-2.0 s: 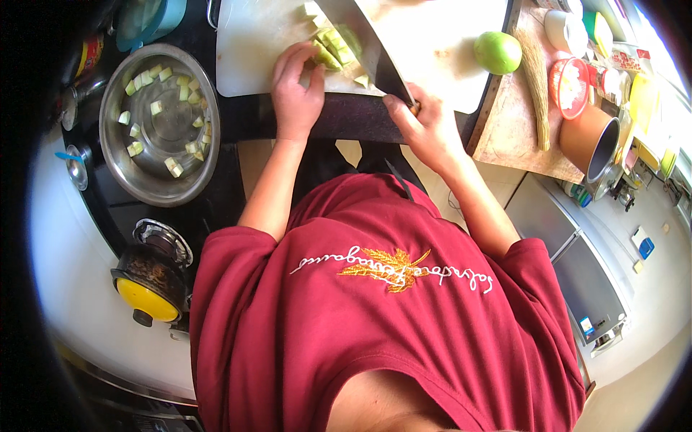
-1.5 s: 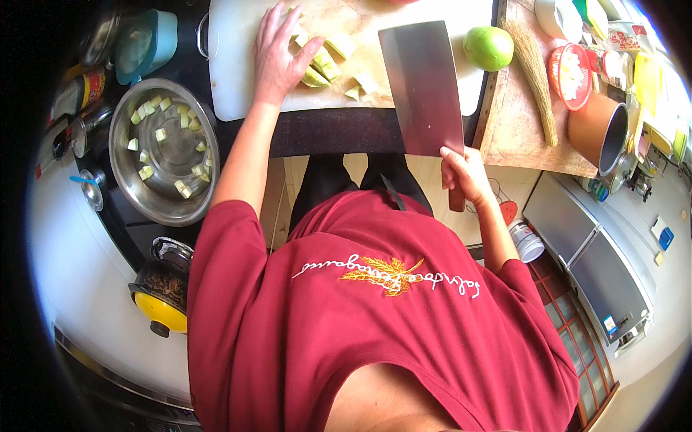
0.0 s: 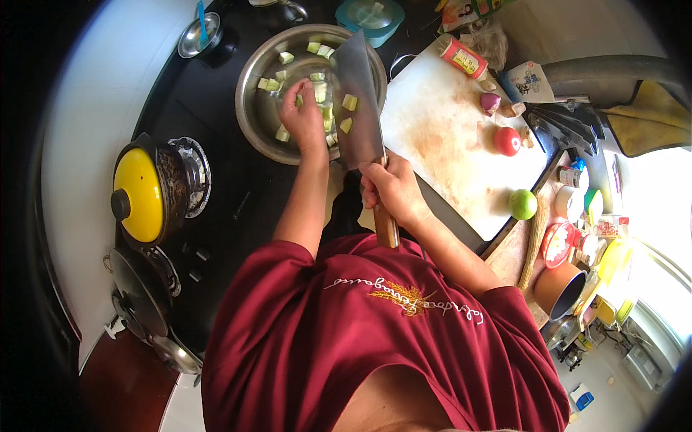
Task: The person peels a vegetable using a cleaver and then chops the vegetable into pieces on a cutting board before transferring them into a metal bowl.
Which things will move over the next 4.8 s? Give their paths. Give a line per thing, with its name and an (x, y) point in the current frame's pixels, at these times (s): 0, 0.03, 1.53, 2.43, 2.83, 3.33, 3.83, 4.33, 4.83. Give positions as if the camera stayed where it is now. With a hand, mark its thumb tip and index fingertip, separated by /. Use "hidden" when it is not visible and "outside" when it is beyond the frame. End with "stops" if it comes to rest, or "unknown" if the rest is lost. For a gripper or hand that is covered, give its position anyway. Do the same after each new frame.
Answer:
cleaver with wooden handle: (360, 110) (360, 108) (536, 247) (481, 175) (466, 165) (466, 204) (451, 157) (474, 174) (463, 182)
round green eggplant: (522, 204) (522, 204) (508, 195) (451, 173) (450, 174) (454, 175) (449, 177) stops
left hand: (312, 83)/(309, 80) (311, 82)/(308, 80) (509, 205)/(498, 178) (461, 181)/(427, 157) (458, 182)/(432, 161) (462, 181)/(434, 161) (457, 184)/(429, 163) stops
right hand: (363, 166)/(368, 175) (363, 164)/(369, 174) (508, 282)/(509, 279) (492, 226)/(493, 215) (482, 212)/(483, 199) (482, 244)/(481, 235) (467, 198)/(465, 197) (491, 229)/(489, 219) (483, 232)/(483, 222)

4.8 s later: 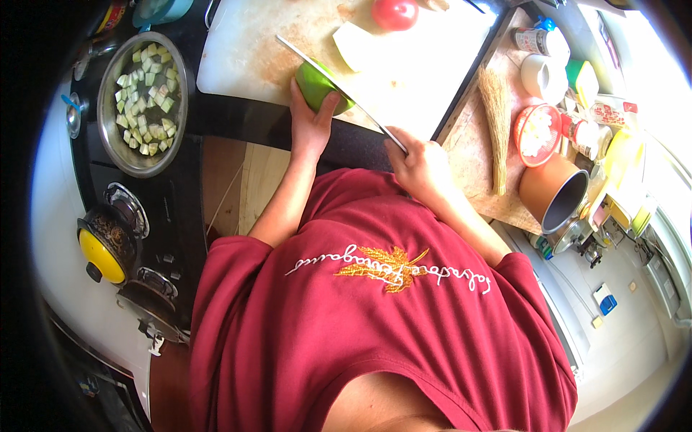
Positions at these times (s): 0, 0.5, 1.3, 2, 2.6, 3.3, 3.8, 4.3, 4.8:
cleaver with wooden handle: (337, 90) (337, 88) (337, 72) (344, 112) (347, 113) (318, 84) (317, 80) (334, 80) (325, 95)
left hand: (337, 93)/(302, 77) (343, 95)/(300, 74) (331, 100)/(304, 75) stops
right hand: (389, 145)/(389, 131) (378, 132)/(380, 126) (384, 136)/(382, 121) (392, 168)/(389, 147) (386, 165)/(386, 148) (360, 128)/(360, 120) (361, 128)/(357, 107) (382, 150)/(382, 130) (378, 159)/(375, 137)

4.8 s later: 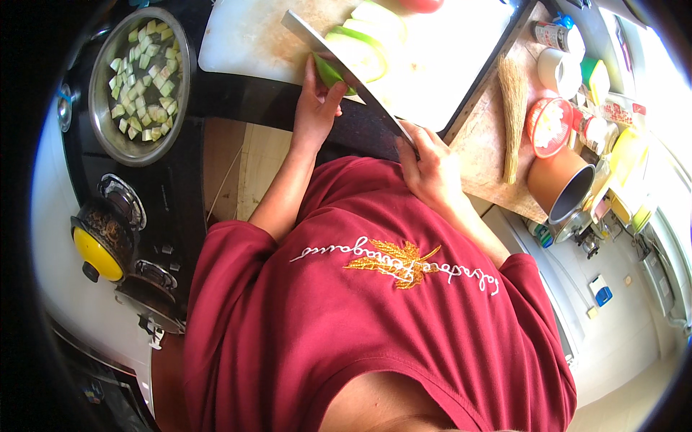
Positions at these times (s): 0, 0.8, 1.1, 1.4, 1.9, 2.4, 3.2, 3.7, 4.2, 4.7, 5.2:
cleaver with wooden handle: (346, 73) (400, 127) (424, 100) (422, 107) (412, 95) (388, 82) (385, 121) (365, 110) (324, 85) (334, 69) (439, 66)
round green eggplant: (334, 75) (347, 65) (348, 67) (347, 67) (342, 68) (341, 76) (325, 89) (330, 89) (334, 88) (333, 88) (338, 68)
left hand: (347, 85)/(315, 58) (307, 104)/(291, 91) (356, 97)/(329, 60) (359, 94)/(333, 58) (352, 93)/(332, 59) (353, 94)/(323, 65) (331, 103)/(316, 87) (334, 103)/(319, 89) (336, 102)/(320, 90) (344, 95)/(316, 83) (356, 75)/(317, 65)
right hand: (401, 144)/(399, 121) (436, 189)/(437, 172) (448, 162)/(451, 158) (449, 157)/(452, 159) (444, 144)/(446, 139) (430, 129)/(437, 124) (434, 163)/(435, 155) (411, 152)/(414, 144) (371, 125)/(378, 119) (385, 114)/(391, 109) (446, 128)/(447, 125)

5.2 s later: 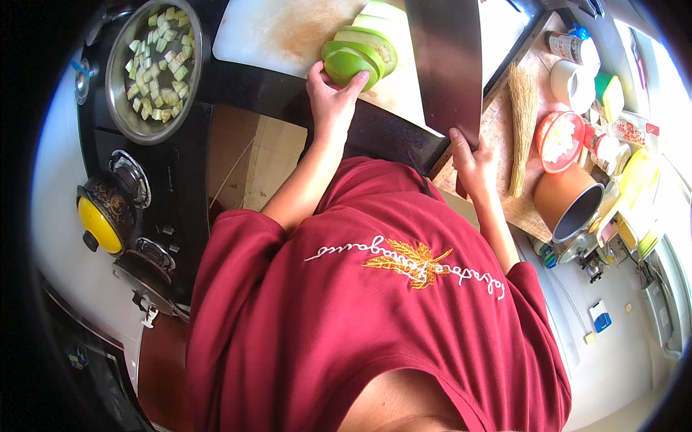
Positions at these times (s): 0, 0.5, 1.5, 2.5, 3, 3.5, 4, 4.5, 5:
cleaver with wooden handle: (448, 70) (439, 89) (399, 96) (375, 86) (368, 83) (338, 67) (325, 63) (320, 51) (318, 71)
round green eggplant: (349, 67) (358, 65) (305, 20) (304, 57) (303, 52) (299, 49) stops
left hand: (364, 74)/(328, 62) (367, 60)/(336, 50) (321, 34)/outside (283, 73)/(315, 35) (285, 71)/(302, 25) (288, 77)/(294, 57) stops
right hand: (451, 132)/(453, 130) (448, 150)/(451, 145) (425, 146)/(430, 146) (399, 140)/(405, 141) (394, 137)/(401, 136) (385, 117)/(391, 111) (379, 113)/(389, 110) (366, 94)/(375, 92) (372, 115)/(380, 108)

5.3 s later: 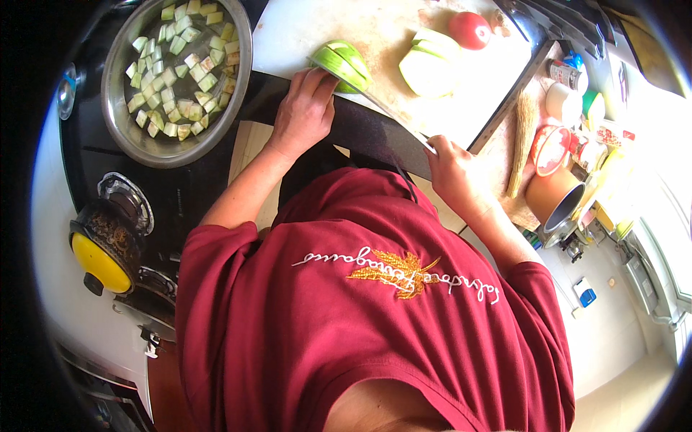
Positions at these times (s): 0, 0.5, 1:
cleaver with wooden handle: (374, 103) (353, 82) (372, 100)
left hand: (326, 95)/(337, 75) (324, 100)/(339, 75) (322, 112)/(329, 90)
right hand: (427, 153)/(433, 148) (406, 125)/(406, 119) (420, 141)/(421, 133)

